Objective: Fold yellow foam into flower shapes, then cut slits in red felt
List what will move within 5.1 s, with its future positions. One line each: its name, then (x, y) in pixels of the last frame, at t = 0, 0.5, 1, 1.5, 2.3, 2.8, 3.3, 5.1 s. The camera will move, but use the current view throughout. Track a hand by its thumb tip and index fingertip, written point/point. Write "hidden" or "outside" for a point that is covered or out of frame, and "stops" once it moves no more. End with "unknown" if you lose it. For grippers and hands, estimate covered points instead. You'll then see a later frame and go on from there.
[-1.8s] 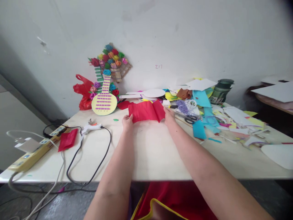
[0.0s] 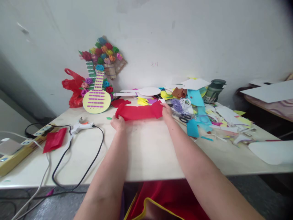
long red felt strip: (140, 112) (138, 118) (138, 118) (145, 116) (149, 116) (151, 114) (155, 115) (155, 115)
left hand: (119, 116)/(118, 115) (121, 116)/(120, 116) (120, 116)/(120, 116) (120, 116)/(120, 116) (125, 116)/(125, 117) (121, 121)/(121, 120) (138, 118)/(134, 115) (99, 114)/(96, 118)
right hand: (164, 108)/(160, 104) (152, 115)/(156, 112) (156, 116)/(157, 114) (170, 107)/(168, 104) (161, 108)/(161, 104) (141, 122)/(145, 114) (140, 122)/(144, 115) (124, 124)/(124, 118)

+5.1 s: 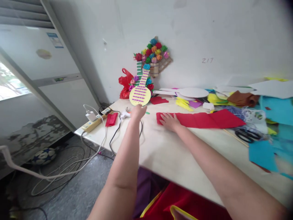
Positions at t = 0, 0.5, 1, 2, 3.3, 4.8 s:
small red felt piece: (111, 119) (112, 119) (111, 120) (173, 110) (168, 115) (165, 118)
left hand: (142, 107)/(139, 109) (108, 123)/(109, 121) (101, 118)/(100, 116) (169, 108)/(168, 106) (159, 116)/(158, 116) (156, 120)/(156, 120)
right hand: (160, 120)/(161, 115) (117, 127)/(115, 124) (113, 117)/(113, 115) (182, 105)/(183, 102) (175, 116)/(175, 118) (172, 118)/(173, 114)

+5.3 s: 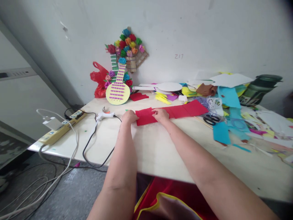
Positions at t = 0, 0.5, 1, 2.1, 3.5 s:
left hand: (138, 119)/(135, 117) (145, 114)/(145, 110) (146, 116)/(144, 111) (132, 111)/(129, 106) (152, 115)/(149, 110)
right hand: (153, 115)/(152, 112) (153, 115)/(151, 114) (147, 118)/(147, 113) unknown

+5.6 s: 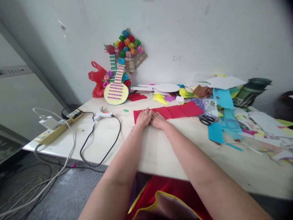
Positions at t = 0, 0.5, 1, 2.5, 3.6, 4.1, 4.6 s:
right hand: (148, 119)/(147, 112) (150, 117)/(150, 112) (155, 116)/(153, 111) (150, 115)/(150, 111) (197, 114)/(195, 111) (204, 117)/(202, 112) unknown

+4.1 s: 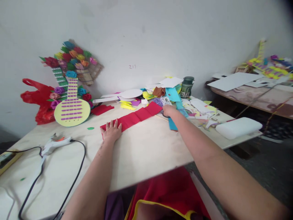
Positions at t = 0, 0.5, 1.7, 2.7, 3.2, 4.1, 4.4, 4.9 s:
long red felt strip: (135, 118) (135, 118) (135, 118) (135, 118) (135, 118) (135, 118) (125, 122) (127, 122)
black-handled scissors: (164, 114) hidden (148, 100) (130, 119) (131, 118) (131, 116) stops

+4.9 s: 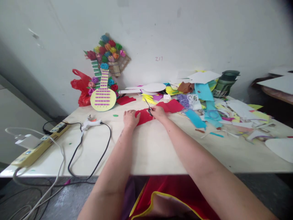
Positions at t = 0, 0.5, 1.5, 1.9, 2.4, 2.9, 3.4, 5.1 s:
long red felt strip: (150, 114) (151, 113) (150, 114) (150, 113) (151, 109) (151, 109) (151, 109) (155, 107)
black-handled scissors: (150, 109) (152, 108) (153, 109) (153, 107) (155, 104) (154, 104) (153, 102) (148, 111)
left hand: (138, 113)/(136, 111) (137, 111)/(134, 111) (140, 111)/(134, 111) (140, 110)/(134, 109) (140, 106)/(135, 106) (139, 104)/(137, 101) (147, 113)/(143, 110) (144, 108)/(145, 113)
right hand: (148, 111)/(148, 109) (150, 110)/(150, 108) (151, 111)/(151, 110) (151, 109)/(152, 108) (154, 105)/(154, 104) (153, 105)/(153, 104) (153, 104)/(153, 101) (147, 115)/(148, 109)

